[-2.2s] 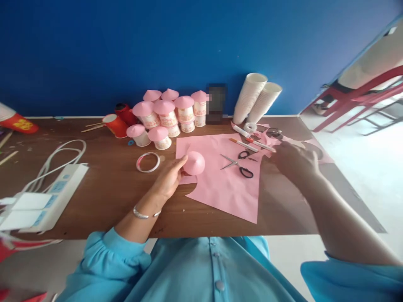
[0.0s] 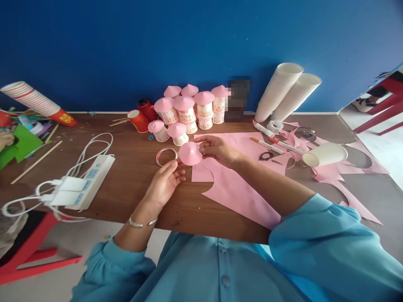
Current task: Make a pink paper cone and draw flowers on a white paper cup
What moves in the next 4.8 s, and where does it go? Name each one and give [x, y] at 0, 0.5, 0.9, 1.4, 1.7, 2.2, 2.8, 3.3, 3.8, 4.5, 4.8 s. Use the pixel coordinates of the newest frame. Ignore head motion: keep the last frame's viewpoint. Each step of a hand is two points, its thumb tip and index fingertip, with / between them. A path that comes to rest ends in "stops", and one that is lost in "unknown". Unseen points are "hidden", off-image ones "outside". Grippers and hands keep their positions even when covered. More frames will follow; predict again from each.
pink paper cone: [190, 154] [213, 157] [224, 161] [221, 165] [221, 165] [224, 165] [224, 165] [224, 163] [222, 162] [184, 155] [175, 155]
left hand: [177, 162]/[182, 160] [214, 158]/[211, 159] [226, 161]/[226, 160] [221, 161]/[224, 161] [223, 163]/[220, 165] [218, 163]/[214, 166] [218, 162]/[214, 166] [216, 160]/[214, 166] [216, 159]/[211, 163] [182, 154]/[176, 154] [169, 157]/[165, 152]
right hand: [198, 150]/[193, 142] [224, 155]/[218, 144] [231, 160]/[225, 148] [227, 164]/[223, 152] [227, 164]/[222, 152] [229, 162]/[225, 151] [230, 162]/[224, 151] [230, 160]/[226, 151] [229, 160]/[225, 152] [217, 180]/[209, 174] [219, 188]/[208, 180]

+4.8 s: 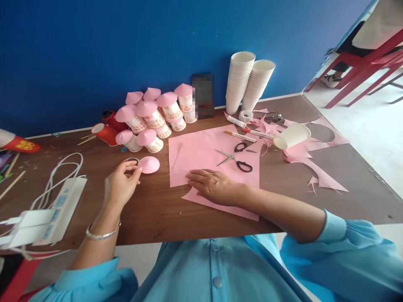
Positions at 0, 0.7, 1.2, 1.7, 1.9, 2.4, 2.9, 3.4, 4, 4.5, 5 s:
pink paper sheet with a curved cutout: [217, 169] [217, 169] [217, 169] [218, 177] [218, 174] [212, 164] stops
black-handled scissors: [236, 158] [229, 158] [239, 151] [240, 151] [239, 142] hidden hidden hidden [250, 147] stops
white paper cup: hidden hidden hidden hidden hidden hidden hidden hidden hidden [237, 70] [238, 57]
left hand: [143, 168]/[139, 163] [213, 212]/[220, 183] [210, 180]/[211, 162] [198, 154]/[197, 147] [195, 148]/[193, 149] [181, 146]/[183, 142] [215, 180]/[216, 157] [219, 201]/[225, 175] [214, 161]/[218, 149] [235, 98]/[240, 68] [237, 99]/[244, 71]
right hand: [198, 189]/[187, 183] [237, 157]/[230, 157] [246, 156]/[240, 154] [239, 152]/[239, 150] [240, 140]/[239, 142] [230, 135]/[226, 136] [225, 141]/[225, 138] [231, 142]/[230, 140] [237, 108]/[233, 110] [244, 60]/[241, 63] [240, 51]/[240, 55]

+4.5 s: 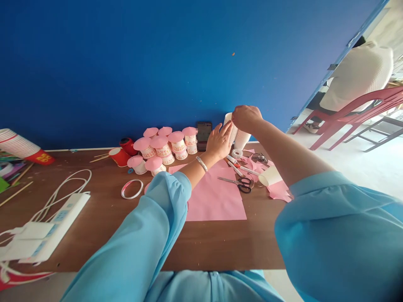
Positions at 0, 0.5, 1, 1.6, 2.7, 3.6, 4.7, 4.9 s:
white paper cup: [230, 122] [231, 116] [204, 163] [198, 184] stops
white marker with an orange end: [236, 169] [236, 169] [236, 169] [236, 169] [235, 165] [207, 182] [221, 168] [222, 168]
orange marker cap: [229, 162] [229, 162] [229, 162] [229, 162] [228, 160] [192, 182] [184, 178] [184, 178]
left hand: [228, 142]/[232, 123] [230, 143]/[235, 125] [203, 171]/[199, 158] [199, 193]/[198, 178] [199, 195]/[198, 180] [191, 185]/[195, 184] [183, 179]/[186, 174] [185, 188]/[189, 177]
right hand: [235, 118]/[233, 119] [232, 114]/[232, 115] [207, 173]/[206, 177] [209, 190]/[208, 191] [238, 168]/[239, 167] [212, 182]/[210, 183] [226, 168]/[227, 168] [226, 168]/[230, 172]

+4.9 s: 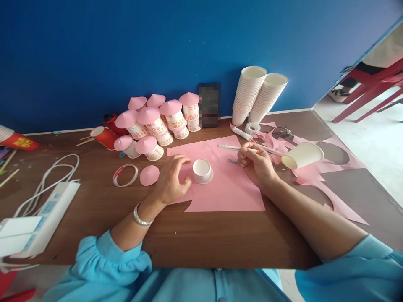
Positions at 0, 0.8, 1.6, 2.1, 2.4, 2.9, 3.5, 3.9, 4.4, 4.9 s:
white paper cup: [203, 171] [203, 168] [201, 161] [200, 163] [202, 165] [205, 160] [195, 155] [196, 157] [200, 163] [200, 161]
white marker with an orange end: [237, 148] [238, 151] [225, 137] [208, 154] [209, 151] [211, 150] [219, 144] [217, 161] [216, 154] [212, 155]
left hand: [186, 174]/[191, 161] [203, 173]/[209, 164] [203, 164]/[209, 159] [204, 168]/[210, 163] [202, 163]/[211, 162] [198, 159]/[195, 151] [199, 161]/[201, 153] [198, 163]/[201, 154] [201, 168]/[204, 155] [202, 169]/[208, 161]
right hand: [242, 148]/[246, 153] [241, 149]/[243, 152] [239, 130]/[225, 133] [206, 173]/[206, 152] [200, 183]/[206, 151] [201, 176]/[209, 148] [211, 162]/[219, 139] [214, 167]/[213, 161] [209, 167]/[209, 150] [203, 177]/[205, 148]

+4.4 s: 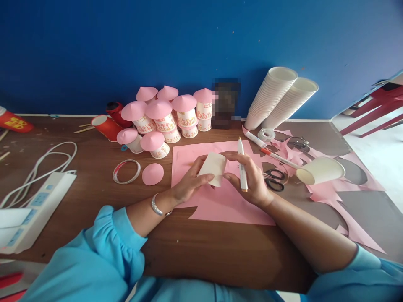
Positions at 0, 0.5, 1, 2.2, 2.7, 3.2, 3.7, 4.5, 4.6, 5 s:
white marker with an orange end: [242, 166] [237, 165] [257, 172] [261, 194] [258, 191] [257, 197] [257, 203] [254, 209] stops
left hand: [213, 174]/[215, 159] [214, 176]/[221, 166] [218, 182]/[220, 164] [221, 190]/[221, 173] [221, 182]/[223, 168] [221, 188]/[222, 173] [222, 190]/[221, 175] [223, 192]/[225, 180] [220, 184]/[224, 178] [216, 176]/[221, 170]
right hand: [223, 175]/[225, 156] [214, 184]/[222, 154] [238, 175]/[239, 156] [241, 187]/[245, 185] [242, 186]/[235, 178] [239, 189]/[240, 172] [239, 194]/[239, 190] [236, 197]/[234, 198] stops

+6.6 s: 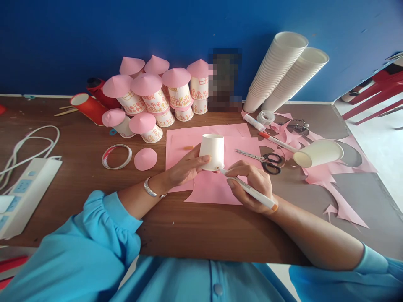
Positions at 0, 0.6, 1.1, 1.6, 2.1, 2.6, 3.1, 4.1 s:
left hand: [211, 156]/[219, 147] [212, 157]/[220, 147] [212, 156]/[220, 146] [213, 158]/[220, 147] [214, 161]/[221, 147] [211, 161]/[220, 156] [214, 157]/[224, 152] [215, 160]/[221, 155]

